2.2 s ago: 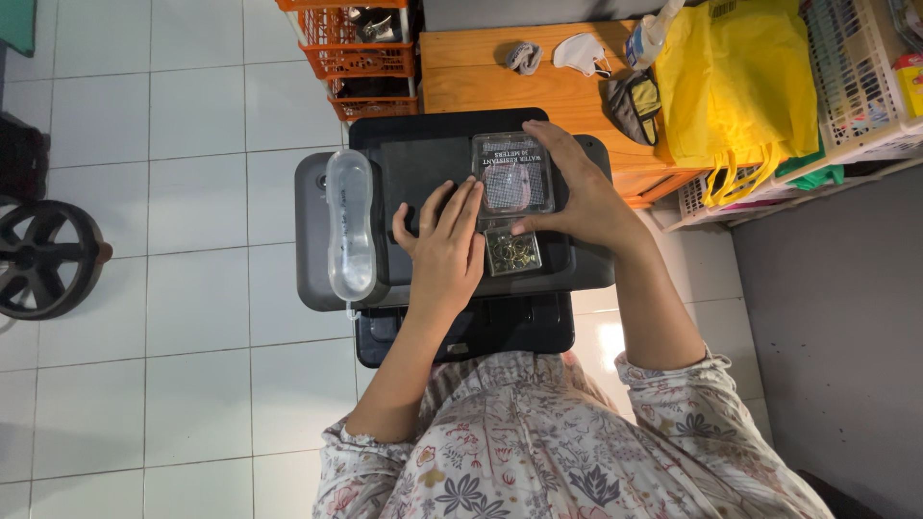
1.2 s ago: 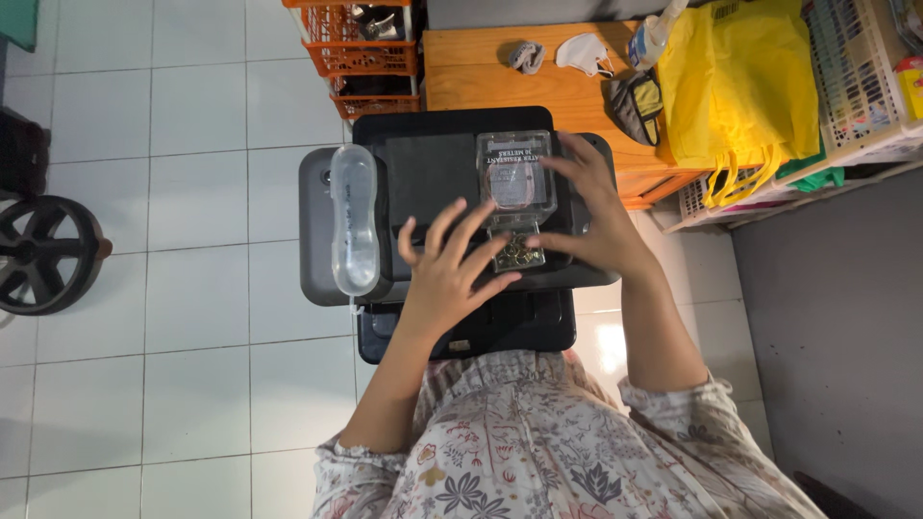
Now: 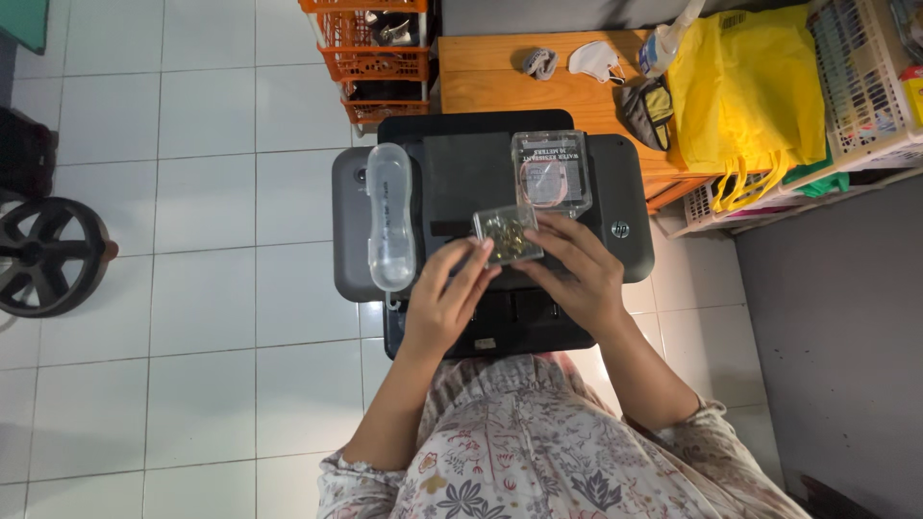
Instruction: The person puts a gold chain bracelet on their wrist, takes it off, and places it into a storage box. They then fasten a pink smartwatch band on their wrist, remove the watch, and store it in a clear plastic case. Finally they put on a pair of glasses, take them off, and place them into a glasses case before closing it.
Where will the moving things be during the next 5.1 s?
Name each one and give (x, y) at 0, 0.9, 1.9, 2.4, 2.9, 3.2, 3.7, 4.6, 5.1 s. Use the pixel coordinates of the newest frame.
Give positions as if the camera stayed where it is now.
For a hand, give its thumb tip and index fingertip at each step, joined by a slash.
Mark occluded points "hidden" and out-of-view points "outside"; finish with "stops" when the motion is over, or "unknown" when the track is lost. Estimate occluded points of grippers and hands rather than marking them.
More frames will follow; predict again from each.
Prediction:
small clear box with gold bracelet: (508, 235) (476, 143) (458, 169) stops
translucent plastic glasses case: (391, 218) (391, 218) (378, 191) (373, 215) (383, 238) (381, 244) (354, 252) (368, 228) (360, 225)
left hand: (495, 268)/(490, 240) (462, 195)/(461, 158) (419, 238)/(345, 187) (398, 264)/(340, 217) (416, 288)/(365, 239) (413, 284)/(365, 238) (340, 285)/(335, 242) (350, 244)/(347, 218) (341, 243)/(340, 215)
right hand: (518, 263)/(532, 229) (492, 189)/(505, 152) (477, 216)/(481, 198) (421, 266)/(420, 229) (423, 251)/(403, 242) (427, 249)/(400, 243) (421, 252)/(399, 276) (429, 260)/(434, 248) (425, 258)/(430, 247)

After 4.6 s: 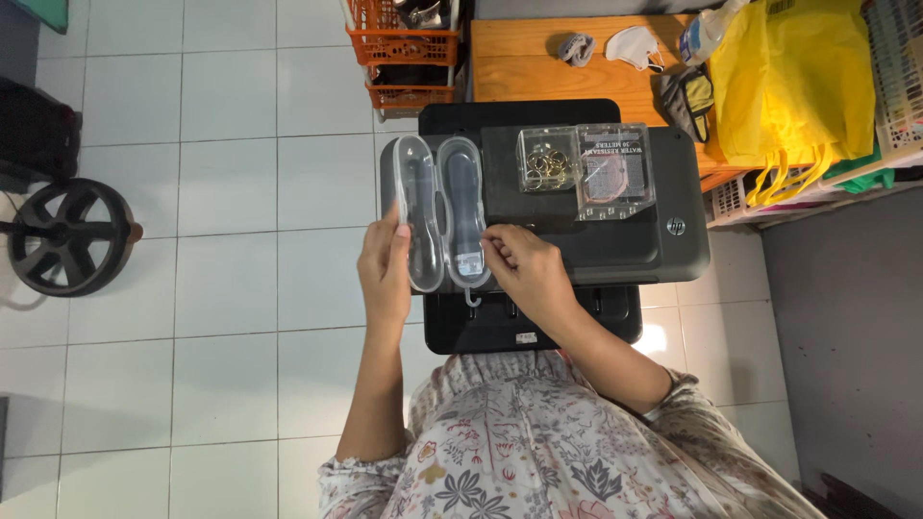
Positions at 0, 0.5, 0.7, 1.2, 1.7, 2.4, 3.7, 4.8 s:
translucent plastic glasses case: (440, 213) (438, 212) (438, 212) (435, 210) (385, 222) stops
left hand: (403, 228)/(398, 202) (395, 227)/(392, 198) (397, 230)/(390, 204) (404, 234)/(391, 207) (389, 229)/(372, 199) (421, 506)/(395, 495) (465, 431)/(413, 439) (472, 480)/(434, 451)
right hand: (483, 247)/(487, 234) (480, 244)/(485, 233) (482, 244)/(481, 231) (487, 240)/(485, 226) (524, 228)/(520, 214) (891, 443)/(876, 375) outside outside/(885, 303)

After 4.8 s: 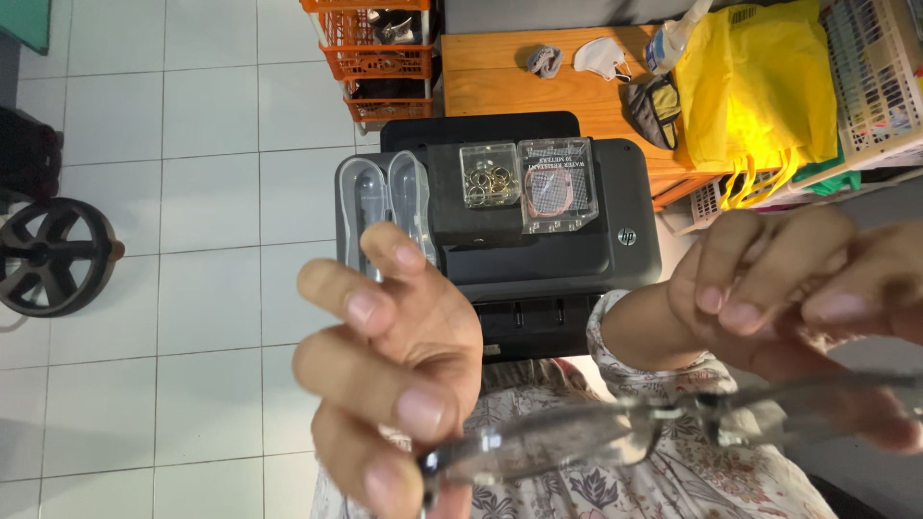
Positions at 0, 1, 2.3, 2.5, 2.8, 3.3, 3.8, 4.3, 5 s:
gray-framed eyeglasses: (671, 415) (631, 295) (518, 173) (513, 173) (499, 175) (501, 174) (503, 178) (512, 179) (515, 188)
left hand: (447, 505)/(405, 481) (442, 380)/(405, 322) (426, 185)/(424, 175) (423, 183)/(424, 174) (425, 181)/(424, 175) (427, 183)/(424, 177) (436, 186)/(430, 178) (442, 192)/(440, 178) (466, 197)/(446, 188)
right hand: (922, 458)/(840, 313) (806, 324)/(875, 257) (632, 172)/(625, 146) (609, 169)/(601, 146) (587, 165)/(582, 147) (582, 168)/(578, 151) (581, 167)/(581, 152) (591, 166)/(591, 152) (593, 171)/(597, 153)

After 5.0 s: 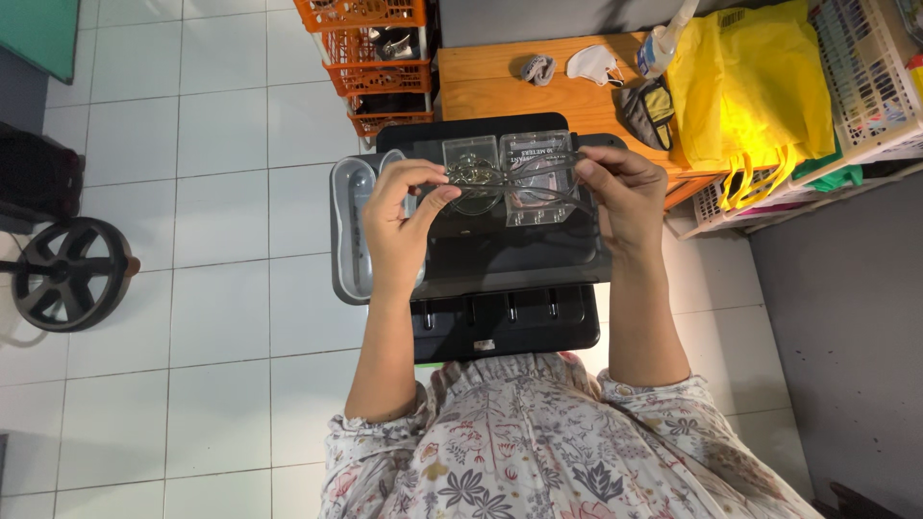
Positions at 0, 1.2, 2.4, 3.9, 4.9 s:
translucent plastic glasses case: (365, 228) (365, 228) (365, 228) (365, 228) (391, 221)
gray-framed eyeglasses: (509, 183) (514, 176) (504, 181) (442, 226) (419, 216)
left hand: (460, 190)/(442, 182) (468, 187)/(451, 160) (481, 193)/(490, 173) (432, 226)/(429, 210) (393, 283)/(411, 294)
right hand: (585, 166)/(588, 148) (590, 176)/(598, 156) (566, 196)/(578, 174) (453, 234)/(447, 219) (429, 225)/(421, 208)

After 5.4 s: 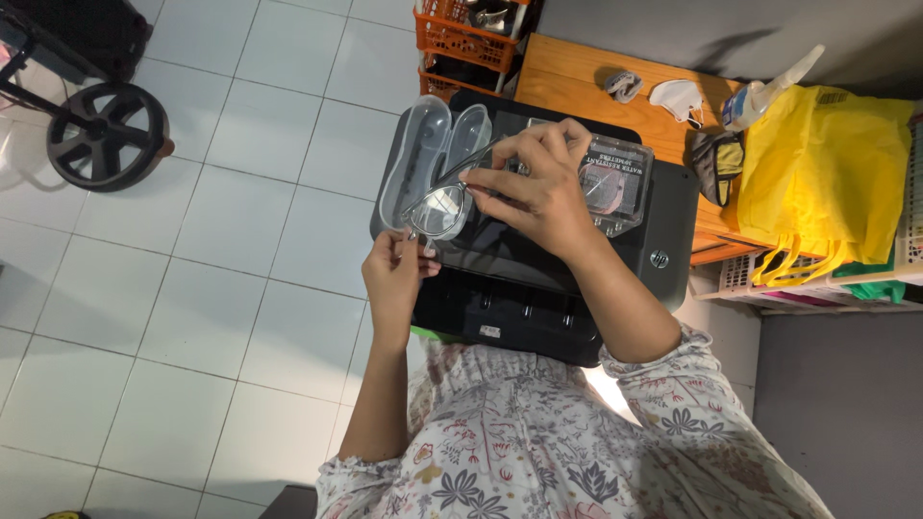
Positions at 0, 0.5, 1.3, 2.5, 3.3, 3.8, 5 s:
translucent plastic glasses case: (434, 169) (409, 158) (432, 146) (458, 156) (509, 180) (522, 201) (559, 213)
gray-framed eyeglasses: (463, 182) (466, 176) (463, 166) (477, 191) (519, 216) (526, 223) (560, 219)
left hand: (411, 234)/(417, 232) (365, 212)/(379, 225) (357, 187)/(371, 198) (377, 183)/(387, 193) (409, 186)/(415, 197) (399, 189)/(441, 158) (470, 226)/(482, 204)
right hand: (468, 200)/(468, 178) (476, 195)/(473, 172) (476, 173)/(475, 152) (492, 202)/(493, 184) (649, 159)/(634, 98) (647, 188)/(630, 146) (635, 209)/(669, 193)

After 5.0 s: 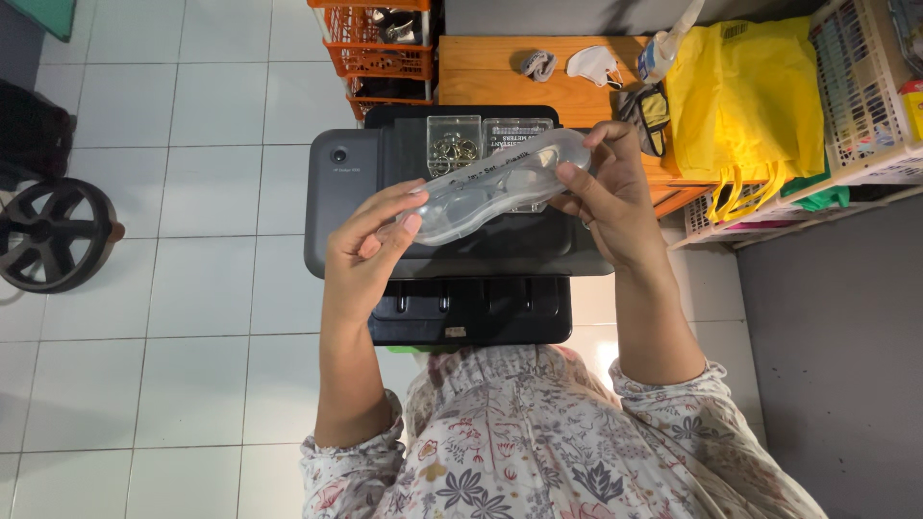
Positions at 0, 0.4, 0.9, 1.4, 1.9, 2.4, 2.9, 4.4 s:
translucent plastic glasses case: (495, 187) (490, 192) (479, 187) (471, 186) (450, 210) (413, 205) (374, 171) (382, 168)
gray-framed eyeglasses: (498, 193) (493, 196) (481, 192) (474, 190) (453, 213) (416, 209) (377, 176) (386, 174)
left hand: (414, 222)/(420, 198) (418, 234)/(419, 208) (397, 224)/(399, 200) (393, 215)/(398, 190) (403, 270)/(404, 209) (387, 280)/(367, 219) (392, 232)/(347, 194) (397, 242)/(335, 180)
right hand: (565, 166)/(593, 143) (558, 175)/(556, 147) (501, 212)/(515, 154) (497, 208)/(512, 150) (479, 225)/(482, 166) (462, 201)/(454, 156) (478, 174)/(481, 135) (594, 128)/(612, 99)

